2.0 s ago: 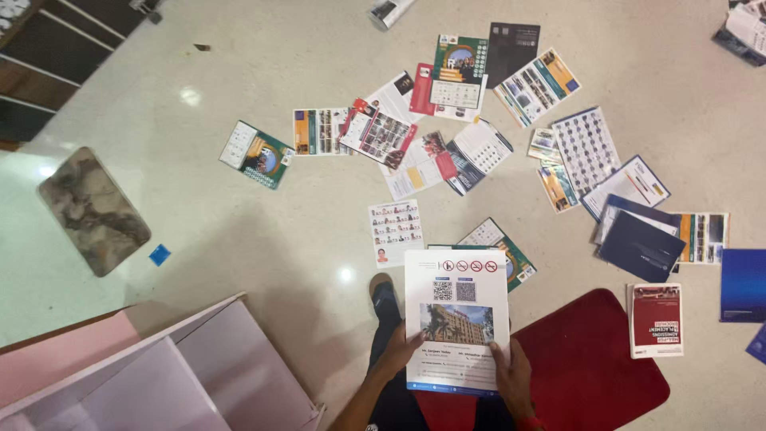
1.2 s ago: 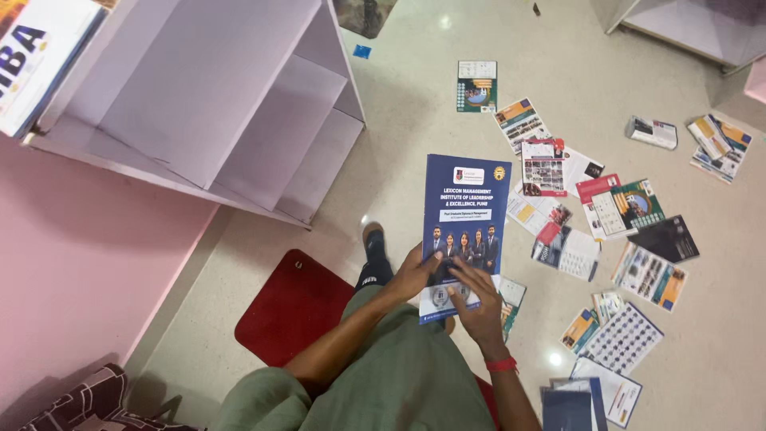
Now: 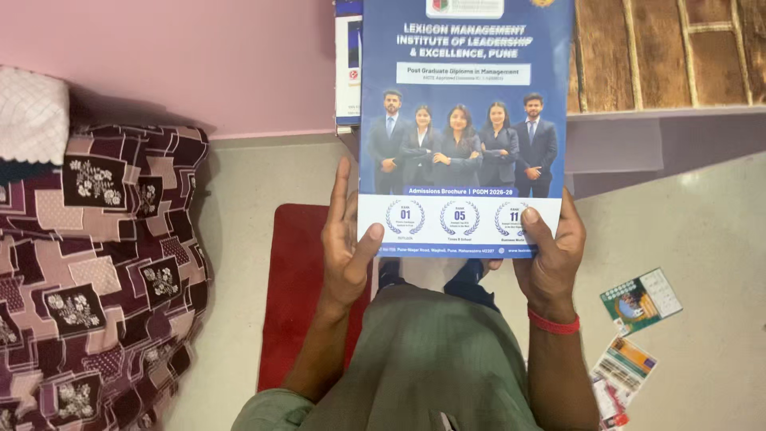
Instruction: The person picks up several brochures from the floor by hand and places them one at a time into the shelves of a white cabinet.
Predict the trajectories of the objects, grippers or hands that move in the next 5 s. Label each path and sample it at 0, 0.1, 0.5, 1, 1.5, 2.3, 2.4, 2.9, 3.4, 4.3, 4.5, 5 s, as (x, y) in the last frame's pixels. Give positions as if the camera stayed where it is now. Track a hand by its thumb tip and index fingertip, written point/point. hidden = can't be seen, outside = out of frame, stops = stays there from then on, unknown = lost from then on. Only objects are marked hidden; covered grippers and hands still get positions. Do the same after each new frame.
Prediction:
blue Lexicon admissions brochure: (461, 120) (455, 118) (460, 107) (436, 26) (434, 27) (440, 35) (444, 33) (424, 10) (424, 10) hidden hidden hidden
left hand: (380, 223)/(341, 157) (393, 229)/(346, 168) (432, 243)/(332, 167) (389, 141)/(324, 80) (389, 128)/(338, 80) (388, 124)/(341, 82) (388, 123)/(341, 80) (369, 198)/(372, 206) (426, 234)/(421, 237) (563, 291)/(556, 286) (578, 307)/(571, 300) (544, 314)/(541, 304)
right hand: (529, 210)/(529, 173) (529, 191)/(525, 151) (544, 216)/(568, 141) (498, 136)/(546, 93) (502, 119)/(540, 84) (502, 122)/(540, 86) (512, 118)/(547, 95) (514, 172)/(552, 154) (512, 366)/(501, 369) (434, 400)/(420, 376) (418, 359)/(405, 335) (395, 334)/(388, 312)

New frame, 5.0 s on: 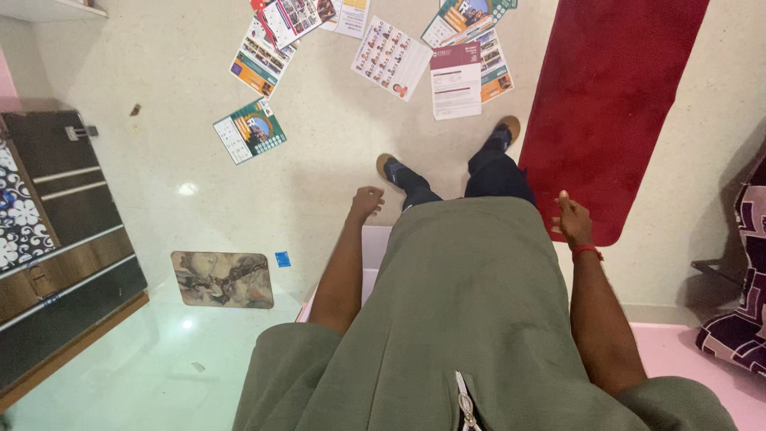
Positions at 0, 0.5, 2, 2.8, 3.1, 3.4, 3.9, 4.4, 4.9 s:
maroon and white ITM fee sheet with orange leaflet: (462, 79) (462, 79) (462, 79) (465, 83) (471, 69) (479, 61) (474, 72) (480, 60) (468, 21)
left hand: (383, 187)/(382, 191) (414, 171)/(408, 171) (466, 77)/(461, 83) (447, 96)/(432, 92) (459, 93)/(447, 94) (459, 84)/(448, 84) (467, 93)/(456, 95) (465, 87)/(450, 89) (435, 37)/(432, 37)
right hand: (562, 191)/(556, 203) (607, 122)/(596, 133) (526, 25)/(528, 31) (479, 87)/(489, 78) (481, 74)/(488, 66) (494, 62)/(502, 49) (496, 70)/(504, 65) (489, 51)/(492, 52) (498, 13)/(498, 19)

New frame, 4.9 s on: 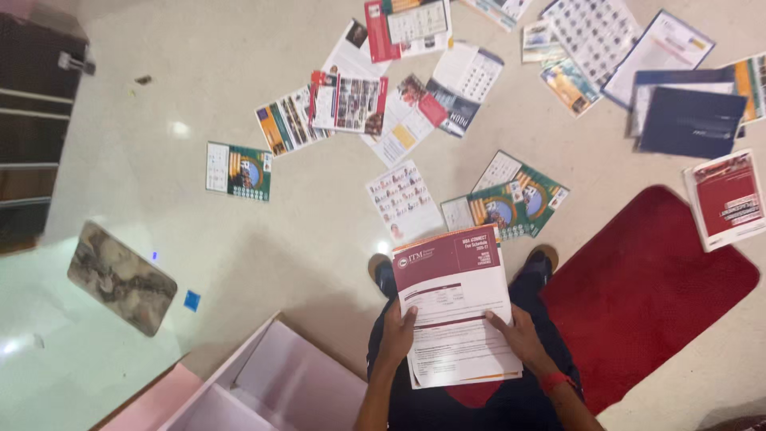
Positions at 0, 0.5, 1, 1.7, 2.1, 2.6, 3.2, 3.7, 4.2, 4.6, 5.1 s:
maroon and white ITM fee sheet with orange leaflet: (455, 308) (433, 354) outside outside outside outside outside outside outside outside outside
left hand: (416, 305)/(417, 291) (364, 396)/(376, 368) outside outside outside outside outside outside outside outside outside
right hand: (488, 312)/(488, 306) (472, 408)/(472, 391) outside outside outside outside outside outside outside outside outside

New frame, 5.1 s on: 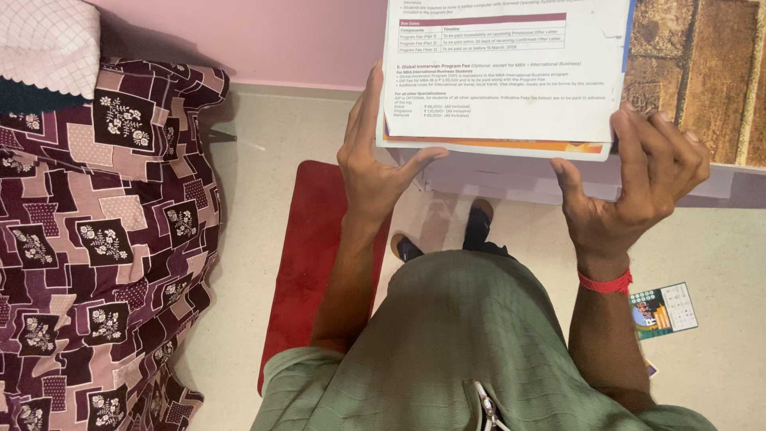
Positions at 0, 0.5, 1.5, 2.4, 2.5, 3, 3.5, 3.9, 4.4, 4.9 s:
maroon and white ITM fee sheet with orange leaflet: (503, 60) (502, 51) (500, 58) (515, 24) (515, 24) hidden hidden hidden hidden hidden
left hand: (450, 155)/(379, 76) (442, 142)/(409, 93) (425, 130)/(383, 76) (392, 222)/(352, 209) (402, 265)/(379, 259) (443, 354)/(454, 358) (356, 342)/(362, 338) (476, 366)/(485, 356) (450, 274)/(452, 263) (464, 337)/(464, 325)
right hand: (547, 164)/(609, 121) (559, 151)/(585, 127) (553, 147)/(647, 107) (445, 236)/(431, 223) (453, 238)/(439, 226) (458, 225)/(459, 222) (345, 277)/(346, 272) (321, 292)/(324, 286) (330, 308)/(332, 300) (328, 356)/(327, 351)

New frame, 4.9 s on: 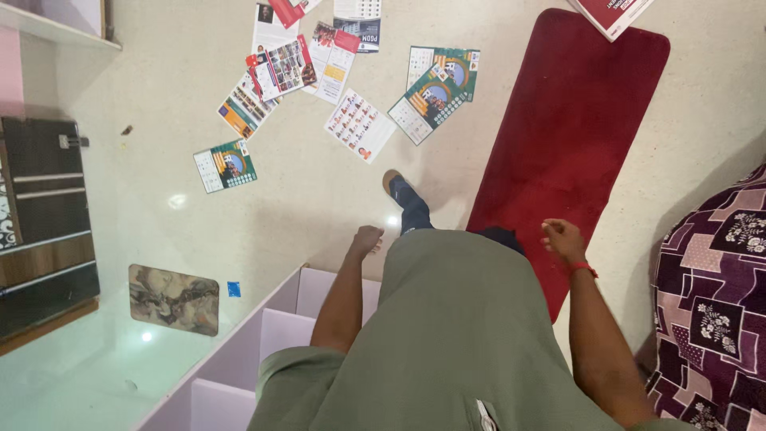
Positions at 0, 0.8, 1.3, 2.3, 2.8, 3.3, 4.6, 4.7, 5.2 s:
green ASM brochure: (426, 108) (426, 108) (426, 108) (426, 108) hidden hidden (411, 76) (406, 73) (376, 57)
green ASM brochure: (446, 69) (446, 69) (446, 69) (446, 69) (450, 70) (455, 70) (426, 39) (407, 32) outside
left hand: (385, 227)/(384, 232) (427, 197)/(422, 202) (416, 209)/(414, 210) (438, 110)/(434, 113) unknown
right hand: (542, 220)/(541, 218) (589, 134)/(589, 137) (543, 87)/(543, 89) (460, 101)/(464, 97) unknown

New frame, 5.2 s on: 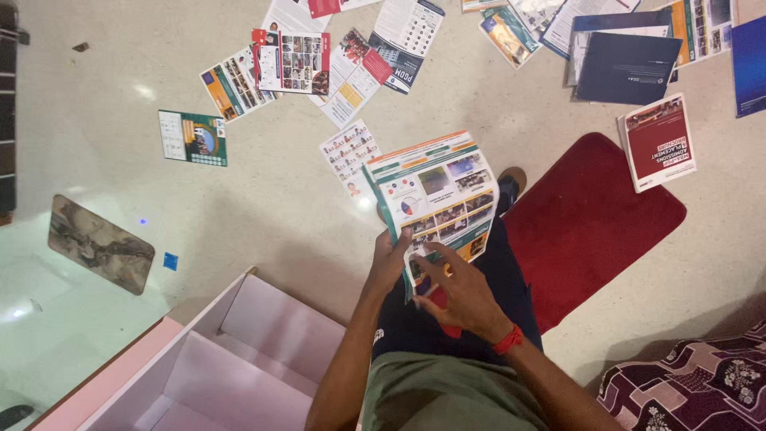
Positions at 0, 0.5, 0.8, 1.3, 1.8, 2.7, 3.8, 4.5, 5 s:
green ASM brochure: (389, 221) (441, 259) (584, 254) outside outside outside outside outside outside
green ASM brochure: (440, 210) (574, 299) outside outside outside outside outside outside outside
left hand: (409, 230)/(418, 224) (453, 277)/(453, 274) (538, 244)/(534, 246) outside/(743, 215) (754, 302)/(719, 301) outside outside outside outside
right hand: (431, 287)/(424, 249) (598, 308)/(618, 281) outside outside outside outside outside outside outside

